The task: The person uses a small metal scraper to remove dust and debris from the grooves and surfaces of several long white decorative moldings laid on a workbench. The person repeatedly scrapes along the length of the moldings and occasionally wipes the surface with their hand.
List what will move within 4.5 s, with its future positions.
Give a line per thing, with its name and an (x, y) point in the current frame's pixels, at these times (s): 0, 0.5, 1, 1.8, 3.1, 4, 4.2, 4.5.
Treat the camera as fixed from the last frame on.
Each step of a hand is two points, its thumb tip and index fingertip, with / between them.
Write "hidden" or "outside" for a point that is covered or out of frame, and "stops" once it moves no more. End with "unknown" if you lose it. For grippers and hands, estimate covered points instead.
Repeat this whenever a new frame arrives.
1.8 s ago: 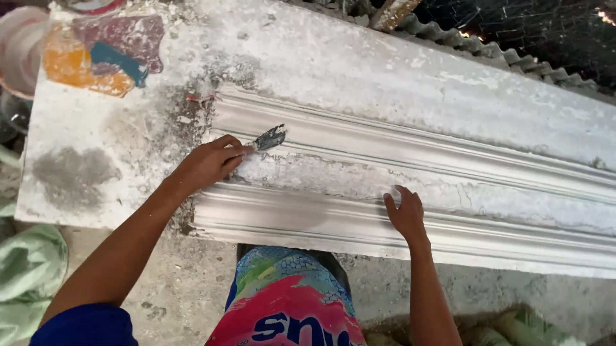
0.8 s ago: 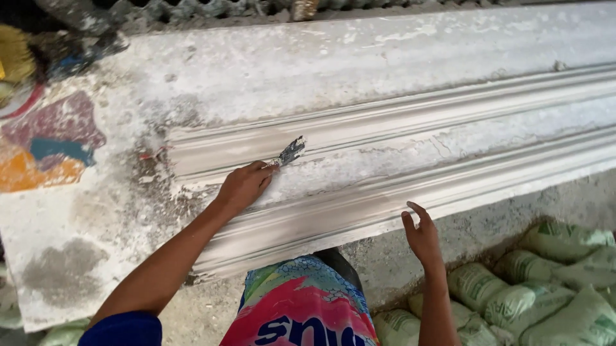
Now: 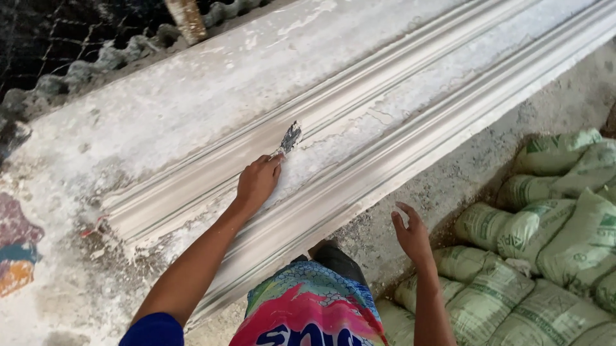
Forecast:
small metal scraper: (284, 147) (321, 126) (373, 96) (472, 38) outside outside outside outside
left hand: (279, 166)/(283, 160) (314, 141)/(317, 136) (369, 113)/(367, 110) (469, 48)/(464, 48) outside outside outside outside
right hand: (395, 211)/(397, 203) (411, 204)/(413, 197) (493, 154)/(487, 151) (598, 99)/(586, 101) outside outside outside outside

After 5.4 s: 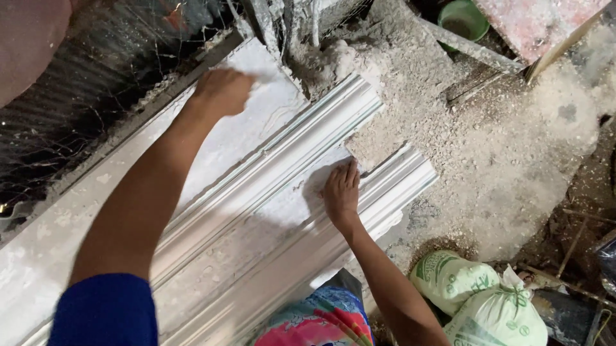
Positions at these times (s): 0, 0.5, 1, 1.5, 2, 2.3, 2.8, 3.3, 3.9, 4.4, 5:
small metal scraper: (254, 84) (270, 97) (301, 82) (269, 77) (166, 344) outside outside outside outside outside outside
left hand: (248, 91)/(250, 91) (263, 102)/(265, 100) (287, 94)/(289, 93) (253, 104)/(253, 87) outside outside outside outside outside outside outside
right hand: (315, 198)/(337, 169) (314, 199)/(337, 172) (316, 196)/(337, 171) (331, 188)/(339, 166) (329, 177)/(349, 160) (331, 174)/(347, 142) outside outside outside outside outside

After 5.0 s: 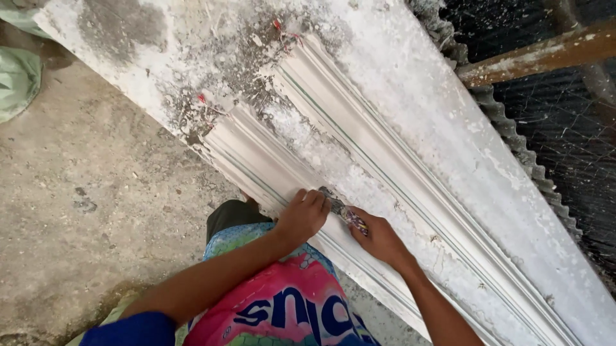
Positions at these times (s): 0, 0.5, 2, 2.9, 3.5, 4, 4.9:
small metal scraper: (341, 209) (298, 168) (271, 108) (302, 171) (298, 166) (349, 209) (454, 308)
left hand: (318, 211)/(326, 200) (268, 172)/(277, 167) (266, 130)/(265, 116) (284, 166)/(291, 162) (282, 151)/(292, 156) (340, 195)/(340, 196) (449, 296)/(446, 295)
right hand: (350, 222)/(347, 205) (302, 182)/(300, 166) (288, 221)/(291, 193) (344, 272)/(343, 262) (317, 308)/(317, 299) (326, 299)/(326, 291) outside

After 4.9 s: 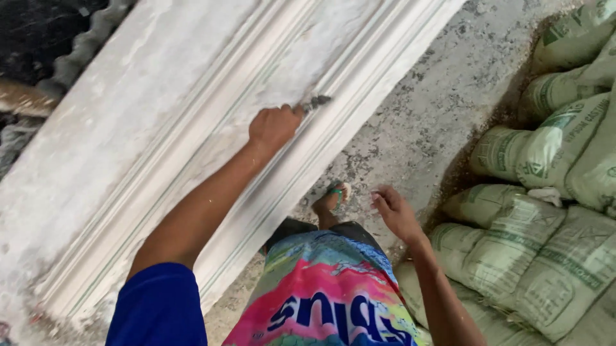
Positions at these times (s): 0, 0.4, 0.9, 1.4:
small metal scraper: (308, 106) (374, 29) outside outside
left hand: (288, 118)/(293, 116) (357, 39)/(355, 44) outside outside
right hand: (377, 194)/(373, 190) (452, 126)/(443, 127) outside/(551, 3) outside

